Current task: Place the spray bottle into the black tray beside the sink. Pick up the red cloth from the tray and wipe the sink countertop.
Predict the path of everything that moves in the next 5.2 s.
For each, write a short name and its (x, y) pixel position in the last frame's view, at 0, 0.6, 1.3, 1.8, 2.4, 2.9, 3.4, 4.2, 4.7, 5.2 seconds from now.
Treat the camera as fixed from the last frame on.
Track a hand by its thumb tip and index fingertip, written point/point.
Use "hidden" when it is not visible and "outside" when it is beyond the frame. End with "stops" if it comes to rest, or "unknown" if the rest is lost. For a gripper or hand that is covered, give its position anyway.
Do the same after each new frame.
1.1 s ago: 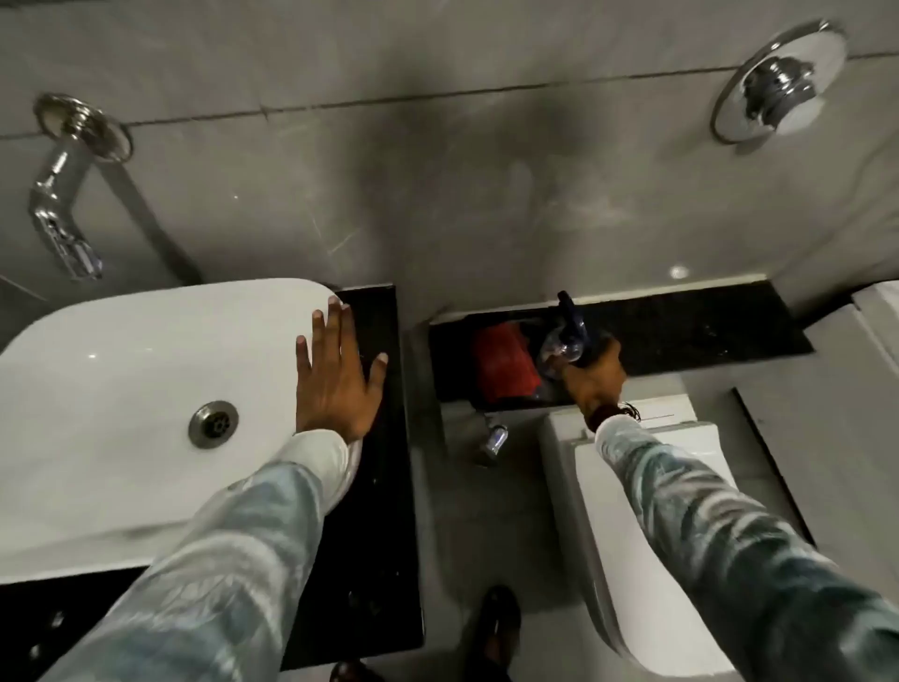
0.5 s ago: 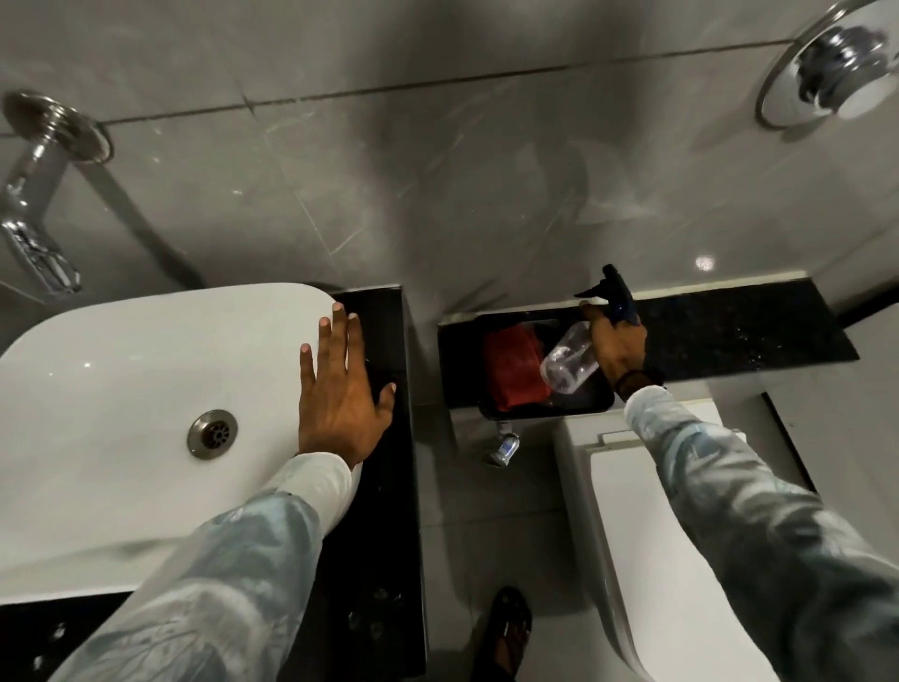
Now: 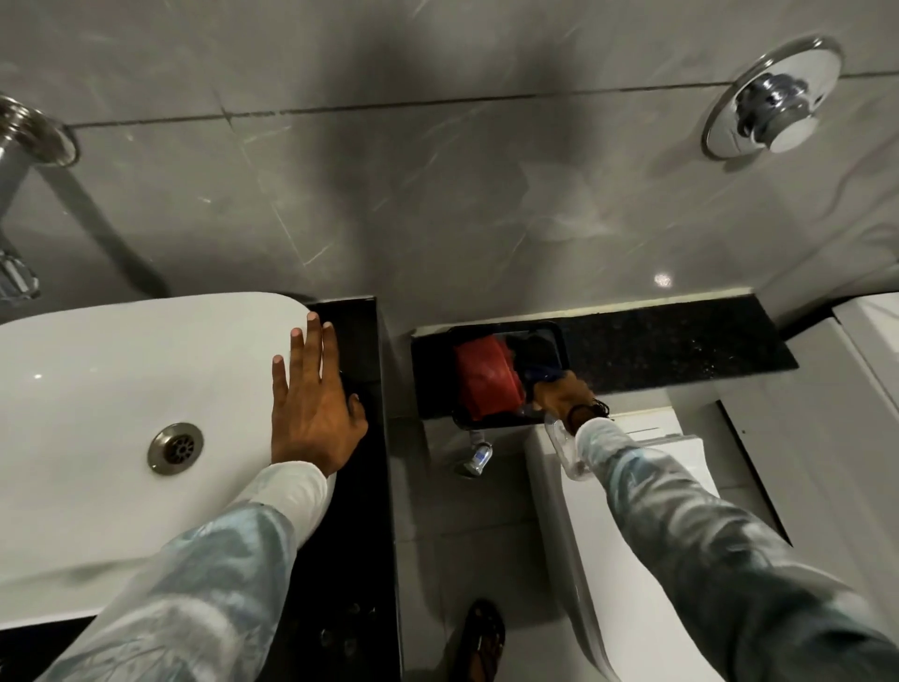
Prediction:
clear spray bottle with dark blue trigger: (560, 432) (569, 461) (553, 362) stops
folded red cloth: (486, 377) (486, 377) (486, 377) (486, 377) (487, 375) (472, 433) outside (341, 649) (188, 681) outside
left hand: (355, 389)/(320, 324) (351, 395)/(320, 325) (355, 390)/(322, 324) (410, 382)/(401, 339) (471, 355)/(461, 344) (454, 402)/(451, 386) (327, 634)/(335, 606) outside/(362, 607) outside/(215, 632) outside
right hand: (538, 389)/(545, 385) (543, 403)/(560, 404) (549, 350)/(562, 350) (524, 400)/(538, 406) (492, 391)/(508, 395) (479, 458)/(494, 470) outside (218, 529)/(236, 454) (132, 545)/(163, 451) (129, 544)/(172, 458)

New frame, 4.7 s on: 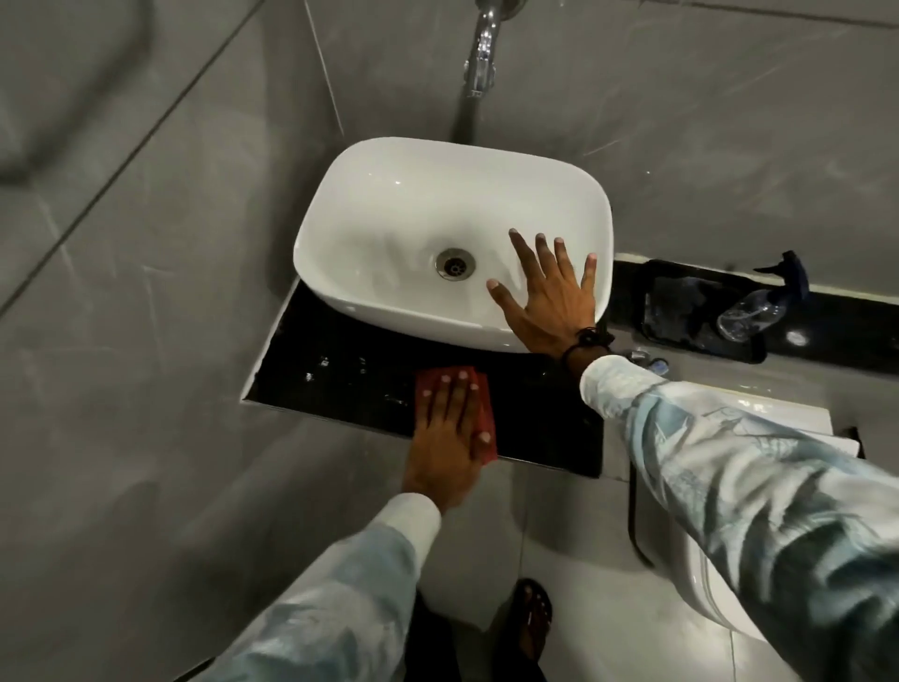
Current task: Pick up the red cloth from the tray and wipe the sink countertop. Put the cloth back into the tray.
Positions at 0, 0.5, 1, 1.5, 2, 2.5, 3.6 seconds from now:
folded red cloth: (455, 411) (302, 370) (287, 381) (519, 435) (523, 445) (579, 468) (704, 301)
left hand: (482, 437)/(473, 390) (323, 385)/(310, 347) (303, 394)/(289, 362) (538, 461)/(540, 414) (509, 420)/(514, 384) (550, 434)/(548, 430) (677, 278)/(683, 273)
right hand: (494, 282)/(516, 233) (478, 287)/(502, 248) (477, 287)/(503, 250) (511, 290)/(533, 267) (554, 451)/(548, 485) (575, 501)/(581, 500) (701, 327)/(699, 325)

